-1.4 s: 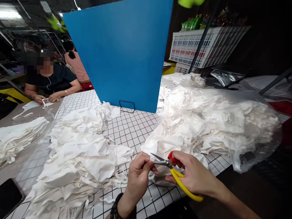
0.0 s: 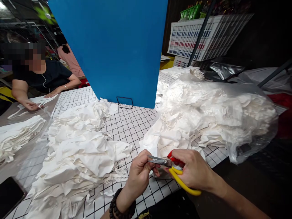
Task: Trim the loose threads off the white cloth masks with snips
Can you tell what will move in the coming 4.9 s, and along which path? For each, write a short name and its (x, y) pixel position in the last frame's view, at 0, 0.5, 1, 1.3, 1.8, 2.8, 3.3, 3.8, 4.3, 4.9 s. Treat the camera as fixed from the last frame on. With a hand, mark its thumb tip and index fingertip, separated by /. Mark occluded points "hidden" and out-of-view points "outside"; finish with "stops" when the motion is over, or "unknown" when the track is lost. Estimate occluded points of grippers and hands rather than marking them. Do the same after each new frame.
scissors with yellow and red handles: (172, 167) (178, 165) (182, 144) (172, 134) (163, 130) (145, 172) (149, 149) (150, 149) (160, 159) (159, 161)
white cloth mask: (156, 146) (157, 145) (157, 149) (153, 139) (140, 138) (136, 137) (131, 144) (131, 141) (131, 143) (131, 144)
left hand: (155, 161)/(159, 169) (155, 158)/(158, 166) (135, 150)/(139, 156) (117, 144)/(121, 148) (111, 147)/(110, 154) (142, 141)/(146, 149) (143, 157)/(147, 160) (137, 154)/(142, 157) (139, 155)/(144, 157) (142, 158)/(146, 162)
right hand: (167, 169)/(177, 167) (168, 174)/(176, 164) (174, 148)/(177, 143) (166, 134)/(168, 131) (159, 135)/(160, 129) (153, 162)/(149, 165) (143, 152)/(143, 145) (143, 151)/(146, 147) (155, 166)/(160, 155) (152, 170)/(162, 160)

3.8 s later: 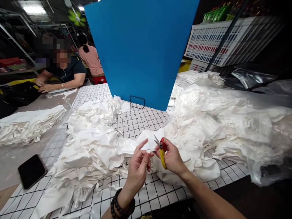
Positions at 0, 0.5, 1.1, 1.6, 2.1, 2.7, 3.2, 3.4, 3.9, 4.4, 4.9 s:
scissors with yellow and red handles: (162, 151) (172, 163) (171, 164) (171, 165) (171, 166) (196, 152) (193, 158) (193, 161) outside (187, 126) (186, 139)
white cloth mask: (142, 140) (143, 142) (143, 143) (143, 142) (144, 143) (110, 147) (110, 147) (110, 147) hidden hidden hidden
white cloth mask: hidden hidden hidden hidden hidden (170, 149) (171, 151) (171, 148) (206, 132) (175, 140) (169, 148)
left hand: (149, 153)/(153, 157) (151, 155)/(155, 158) (154, 158)/(158, 163) (154, 159)/(157, 164) (154, 160)/(157, 165) (95, 127)/(91, 128) (164, 160)/(162, 159) (164, 152)/(159, 155) (194, 156)/(189, 158) (171, 142)/(174, 144) (168, 156)/(168, 163)
right hand: (154, 152)/(158, 148) (166, 169)/(172, 159) (163, 172)/(174, 164) (165, 170)/(175, 165) (164, 173)/(175, 168) (188, 155)/(190, 149) (184, 161)/(187, 154) (185, 161)/(188, 157) (246, 77)/(276, 77) (176, 129)/(180, 126) (179, 146)/(181, 138)

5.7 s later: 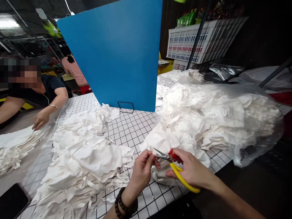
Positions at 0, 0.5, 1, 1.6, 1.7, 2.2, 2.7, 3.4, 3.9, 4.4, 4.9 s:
scissors with yellow and red handles: (174, 164) (172, 165) (173, 167) (179, 162) (179, 161) (191, 140) (151, 76) (162, 135) (160, 146) (154, 145) (163, 153)
white cloth mask: (159, 145) (158, 144) (158, 143) (159, 146) (160, 146) (165, 149) (156, 115) (140, 146) (129, 149) (127, 152) (127, 151)
left hand: (155, 155)/(158, 158) (156, 156)/(159, 162) (156, 157)/(159, 164) (154, 155)/(156, 162) (152, 153)/(154, 159) (135, 139)/(139, 142) (130, 140)/(136, 143) (156, 150)/(162, 155) (138, 146)/(145, 149) (138, 156)/(144, 158) (139, 156)/(144, 161)
right hand: (169, 171)/(173, 161) (169, 169)/(173, 163) (169, 169)/(175, 166) (169, 168)/(176, 163) (168, 168)/(175, 158) (184, 141)/(187, 135) (153, 84)/(155, 77) (157, 140)/(160, 137) (149, 149)/(154, 146) (144, 149)/(149, 146) (154, 161)/(160, 153)

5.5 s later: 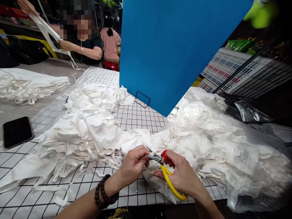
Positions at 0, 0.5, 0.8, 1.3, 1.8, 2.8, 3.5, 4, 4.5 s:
scissors with yellow and red handles: (165, 167) (166, 169) (164, 169) (181, 161) (173, 150) (231, 106) (255, 98) (275, 91) (170, 158)
white cloth mask: (136, 140) (136, 140) (136, 140) (137, 139) (105, 127) hidden hidden hidden hidden
white cloth mask: hidden hidden hidden hidden (159, 148) (189, 127) (247, 128) (218, 133) (161, 147)
left hand: (149, 156)/(152, 164) (151, 158)/(152, 166) (152, 158)/(153, 166) (146, 150)/(147, 157) (105, 109)/(96, 110) (169, 149)/(165, 138) (191, 139)/(191, 143) (188, 162)/(192, 168) (159, 159)/(159, 165)
right hand: (160, 171)/(166, 165) (160, 171)/(169, 171) (158, 171)/(168, 172) (169, 163)/(174, 165) (168, 152)/(170, 148) (206, 103)/(218, 106) unknown

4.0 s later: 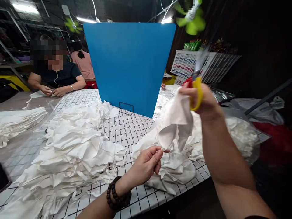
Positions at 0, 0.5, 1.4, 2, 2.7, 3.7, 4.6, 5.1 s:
scissors with yellow and red handles: (196, 82) (155, 154) (161, 170) (160, 170) (159, 172) (168, 126) (158, 153) (159, 154)
white cloth mask: (177, 120) (147, 147) (148, 149) (148, 149) (147, 149) (152, 144) (135, 149) (132, 152)
left hand: (163, 151)/(169, 155) (145, 158)/(148, 164) (146, 161)/(149, 166) (147, 162)/(149, 168) (145, 164)/(148, 170) (116, 148)/(119, 150) (146, 154)/(150, 160) (147, 158)/(147, 164)
right hand: (176, 93)/(182, 92) (149, 161)/(148, 154) (156, 175)/(161, 168) (153, 175)/(160, 170) (152, 176)/(160, 174) (160, 129)/(164, 127) (154, 155)/(155, 152) (151, 157)/(153, 151)

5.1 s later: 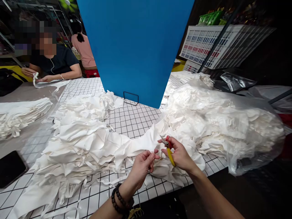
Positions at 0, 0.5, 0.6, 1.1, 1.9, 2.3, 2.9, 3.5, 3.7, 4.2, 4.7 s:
scissors with yellow and red handles: (169, 148) (156, 151) (157, 150) (167, 159) (167, 161) (166, 161) (177, 150) (217, 128) (229, 98) (190, 76) (182, 136)
white cloth mask: (139, 145) (133, 148) (133, 148) (133, 149) (133, 150) (133, 149) (96, 136) hidden hidden hidden hidden
white cloth mask: hidden hidden hidden hidden hidden hidden (159, 147) (177, 143) (182, 129) (163, 108) (159, 137)
left hand: (157, 152)/(156, 158) (149, 151)/(152, 156) (148, 151)/(152, 154) (151, 153)/(155, 159) (152, 156)/(156, 161) (152, 155)/(156, 160) (85, 118)/(80, 119) (160, 139)/(160, 142) (158, 134)/(159, 141) (149, 132)/(155, 137) (148, 142)/(151, 137)
right hand: (160, 151)/(161, 144) (148, 151)/(153, 147) (151, 152)/(154, 148) (163, 163)/(168, 157) (159, 166)/(169, 161) (160, 164)/(169, 162) (174, 153)/(175, 148) (200, 129)/(208, 127) (205, 103)/(218, 101) (174, 84)/(182, 79) (175, 142)/(175, 136)

